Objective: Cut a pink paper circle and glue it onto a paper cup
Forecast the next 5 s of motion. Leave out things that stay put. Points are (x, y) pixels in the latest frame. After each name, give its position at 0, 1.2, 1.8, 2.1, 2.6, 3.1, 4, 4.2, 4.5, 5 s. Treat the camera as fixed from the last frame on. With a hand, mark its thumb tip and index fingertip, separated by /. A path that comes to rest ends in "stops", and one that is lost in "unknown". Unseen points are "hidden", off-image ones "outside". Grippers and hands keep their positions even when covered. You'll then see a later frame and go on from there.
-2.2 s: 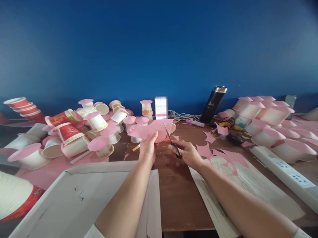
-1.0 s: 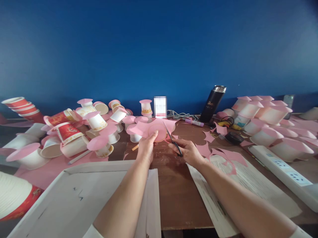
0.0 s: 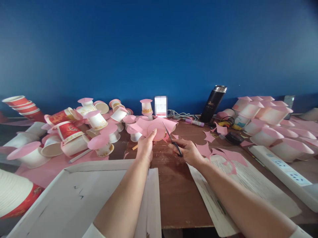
left hand: (157, 128)/(153, 132) (162, 131)/(158, 127) (162, 131)/(159, 128) (162, 131)/(159, 128) (163, 130)/(160, 129) (163, 131)/(160, 129) (161, 130)/(159, 129) stops

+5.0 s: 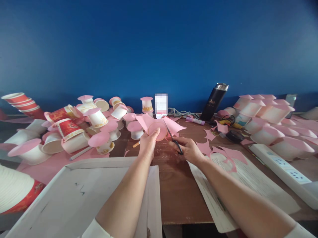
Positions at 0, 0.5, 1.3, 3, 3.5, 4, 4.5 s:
right hand: (169, 144)/(166, 139) (169, 143)/(166, 140) (170, 143)/(166, 141) (170, 142)/(166, 139) (170, 142)/(166, 140) (169, 143)/(167, 143) (168, 145)/(169, 149)

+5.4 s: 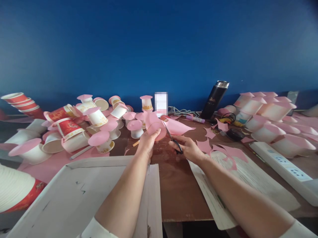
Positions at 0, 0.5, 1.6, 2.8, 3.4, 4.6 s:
right hand: (169, 142)/(166, 142) (169, 141)/(167, 145) (169, 142)/(168, 144) (169, 143)/(166, 143) (170, 142)/(172, 147) (169, 141)/(172, 147)

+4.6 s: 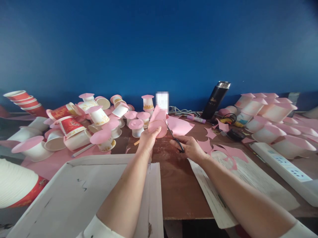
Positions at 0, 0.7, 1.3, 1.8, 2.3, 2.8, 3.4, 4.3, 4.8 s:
right hand: (170, 140)/(173, 146) (172, 141)/(174, 146) (171, 140)/(168, 142) (171, 141)/(170, 144) (170, 141)/(167, 137) stops

